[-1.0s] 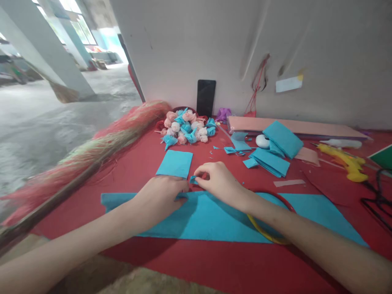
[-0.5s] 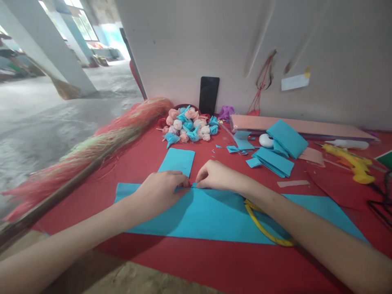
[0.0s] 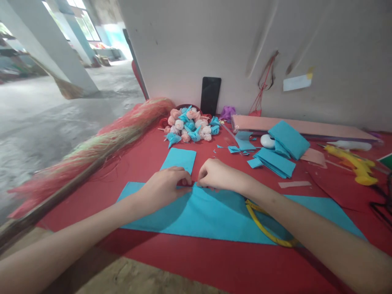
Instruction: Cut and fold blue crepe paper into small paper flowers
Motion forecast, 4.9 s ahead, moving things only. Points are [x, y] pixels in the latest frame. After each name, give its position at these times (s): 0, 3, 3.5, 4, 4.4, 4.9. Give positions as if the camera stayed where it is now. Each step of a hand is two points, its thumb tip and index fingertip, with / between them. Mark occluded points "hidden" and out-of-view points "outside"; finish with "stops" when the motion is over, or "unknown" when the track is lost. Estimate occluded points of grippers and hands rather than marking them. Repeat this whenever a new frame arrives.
folded blue crepe paper piece: [276, 162] [322, 158] [310, 161] [260, 155] [259, 161] [263, 164]
left hand: [189, 188]/[190, 187] [321, 146]/[319, 150] [293, 149]/[299, 152] [247, 138]/[258, 148] [251, 146]/[267, 149] [268, 163]/[260, 172]

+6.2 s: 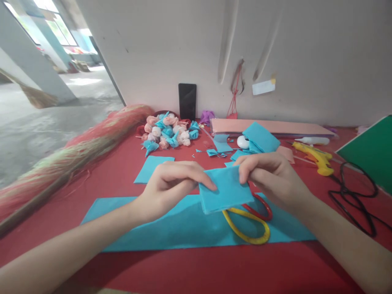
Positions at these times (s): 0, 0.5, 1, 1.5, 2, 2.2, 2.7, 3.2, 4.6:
folded blue crepe paper piece: [225, 189] [225, 181] [224, 195] [225, 186] [224, 187] [223, 188] [213, 196] [208, 196] [208, 206]
left hand: [199, 178]/[217, 193] [195, 184]/[218, 202] [224, 190]/[215, 191] [222, 189]/[225, 184] [219, 190]/[219, 188] [218, 189]/[216, 188] [209, 171]/[198, 186] [209, 170]/[192, 188] [213, 179]/[201, 195]
right hand: [242, 172]/[242, 185] [235, 174]/[232, 168] [233, 185]/[221, 179] [236, 188]/[240, 186] [235, 189]/[238, 190] [233, 187]/[237, 188] [220, 185]/[225, 188] [215, 184]/[220, 188] [212, 186]/[214, 197]

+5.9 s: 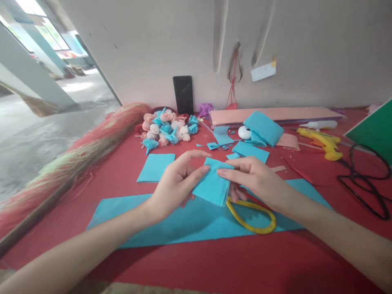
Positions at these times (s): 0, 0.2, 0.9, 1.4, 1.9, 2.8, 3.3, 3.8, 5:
scissors with red and yellow handles: [233, 203] [233, 203] [233, 203] [233, 203] [233, 203] hidden hidden [205, 186] [201, 185]
folded blue crepe paper piece: [213, 182] [216, 180] [211, 166] [207, 161] [188, 143] [171, 134] [163, 137] [147, 127] [145, 143]
left hand: [209, 166]/[209, 160] [213, 172]/[215, 165] [204, 161]/[209, 152] [210, 174]/[215, 155] [196, 157]/[192, 131] [177, 138]/[172, 117] [174, 135]/[168, 142] [160, 130]/[150, 129] [169, 148]/[153, 144]
right hand: [214, 172]/[226, 187] [216, 168]/[223, 182] [210, 179]/[221, 196] [210, 181]/[230, 198] [236, 201]/[223, 184] unknown

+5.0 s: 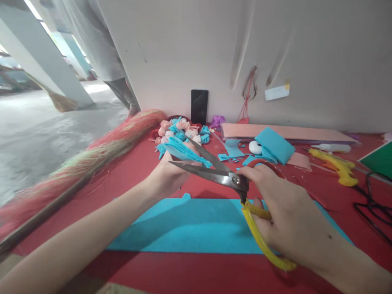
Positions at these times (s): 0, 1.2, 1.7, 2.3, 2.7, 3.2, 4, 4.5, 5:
folded blue crepe paper piece: [186, 153] [191, 153] [190, 154] [194, 156] [196, 160] [201, 155] [208, 163] [210, 168] [212, 169]
left hand: [205, 159]/[191, 155] [206, 164]/[197, 155] [205, 163]/[198, 153] [212, 171]/[209, 160] [213, 170]/[209, 164] [204, 154]/[203, 147] [209, 160]/[208, 155] [213, 164]/[210, 157] [214, 164]/[214, 159]
right hand: [261, 202]/[238, 176] [259, 193]/[242, 175] [255, 194]/[241, 177] [256, 196]/[241, 175] [265, 195]/[245, 176] [266, 191]/[247, 171] [266, 193]/[247, 174] [259, 191]/[245, 172] [267, 191]/[247, 172]

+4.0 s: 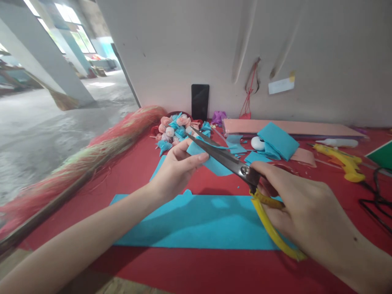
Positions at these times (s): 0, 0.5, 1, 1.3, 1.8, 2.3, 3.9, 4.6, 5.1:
scissors with red and yellow handles: [254, 188] [253, 188] [251, 186] [250, 183] [255, 167] [267, 172] [251, 197] [250, 201] [255, 200]
folded blue crepe paper piece: [209, 158] [212, 162] [214, 164] [213, 164] [212, 163] [231, 179] [219, 155] stops
left hand: [211, 154]/[209, 148] [215, 158]/[211, 151] [216, 159]/[216, 153] [215, 159]/[216, 154] [217, 160]/[211, 159] [241, 186]/[232, 162] [231, 177]/[222, 131] [233, 177]/[226, 129] [235, 175]/[225, 126]
right hand: [272, 189]/[251, 169] [263, 187]/[248, 167] [272, 187]/[251, 167] [266, 182]/[250, 166] [246, 176]/[238, 170] [236, 186]/[245, 169] [236, 205]/[225, 189] [234, 198]/[229, 206] unknown

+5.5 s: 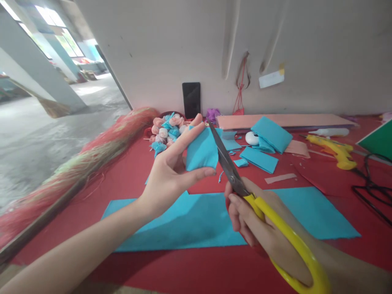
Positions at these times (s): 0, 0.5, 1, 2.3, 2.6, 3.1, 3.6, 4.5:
scissors with red and yellow handles: [247, 197] [243, 197] [244, 199] [247, 196] [249, 195] [243, 191] [243, 193] [256, 167]
folded blue crepe paper piece: [203, 150] [201, 150] [208, 159] [205, 155] [204, 154] [200, 154] [202, 158] [226, 174]
left hand: [218, 173]/[207, 124] [212, 158]/[210, 157] [218, 168]/[220, 174] [213, 165]/[206, 178] [213, 163]/[203, 175] [205, 162]/[199, 170] [205, 166]/[190, 183] [213, 182]/[228, 168]
right hand: [228, 196]/[227, 203] [225, 199]/[223, 205] [226, 201]/[222, 206] [227, 194]/[222, 201] [229, 191]/[233, 210] [225, 192]/[223, 203] [225, 190]/[225, 201] [232, 174]/[235, 179]

